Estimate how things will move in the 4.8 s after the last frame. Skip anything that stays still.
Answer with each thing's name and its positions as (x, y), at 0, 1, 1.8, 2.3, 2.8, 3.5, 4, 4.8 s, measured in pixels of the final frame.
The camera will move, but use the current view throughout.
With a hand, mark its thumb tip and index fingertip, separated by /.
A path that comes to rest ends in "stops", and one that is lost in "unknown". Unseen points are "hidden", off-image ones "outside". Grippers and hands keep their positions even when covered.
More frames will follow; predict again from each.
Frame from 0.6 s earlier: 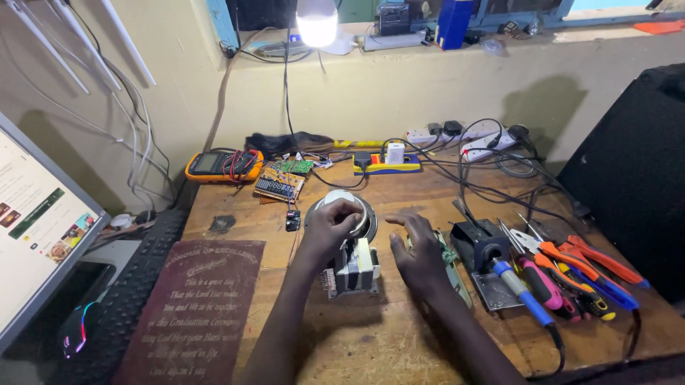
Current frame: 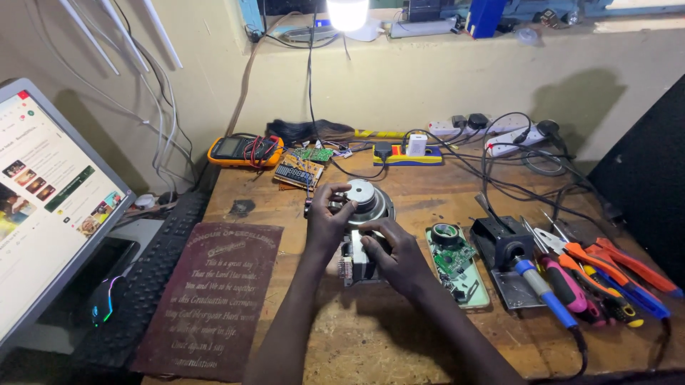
small black circuit module with thin wires: (308, 209) (308, 209) (308, 209) (308, 209) (308, 209) (309, 207) (310, 205) (359, 197)
left hand: (355, 203)/(350, 189) (369, 214)/(349, 180) (361, 180)/(369, 184) (364, 184)/(365, 183) (378, 209)/(387, 210) (346, 202)/(345, 188) (320, 212)/(312, 197) (357, 209)/(353, 188)
right hand: (363, 236)/(358, 224) (370, 229)/(357, 225) (378, 239)/(369, 232) (377, 238)/(368, 234) (388, 230)/(390, 214) (403, 222)/(404, 206) (390, 207)/(387, 194) (382, 170)/(373, 166)

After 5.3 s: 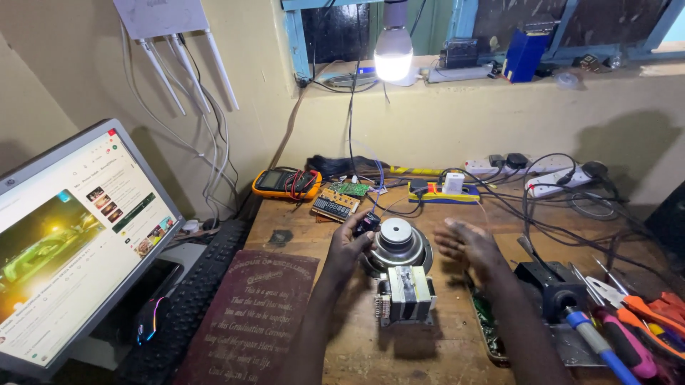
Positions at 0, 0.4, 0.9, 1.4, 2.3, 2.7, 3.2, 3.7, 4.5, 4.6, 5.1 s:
small black circuit module with thin wires: (366, 224) (382, 233) hidden hidden (324, 143) (331, 194) (333, 202) stops
left hand: (371, 233)/(370, 211) (388, 245)/(392, 229) (334, 214)/(312, 191) (323, 213)/(312, 196) (299, 153)/(305, 150) (312, 190)/(317, 186) (321, 212)/(333, 200) (405, 253)/(401, 221) (413, 321)/(409, 271) (413, 319)/(409, 272) (310, 293)/(296, 271)
right hand: (449, 223)/(446, 224) (391, 247)/(373, 217) (372, 162)/(374, 165) (323, 178)/(336, 178) (309, 196)/(311, 181) (343, 204)/(342, 206) (393, 207)/(384, 199) (428, 262)/(421, 241) (428, 316)/(426, 268) (428, 316)/(426, 269) (424, 319)/(425, 271)

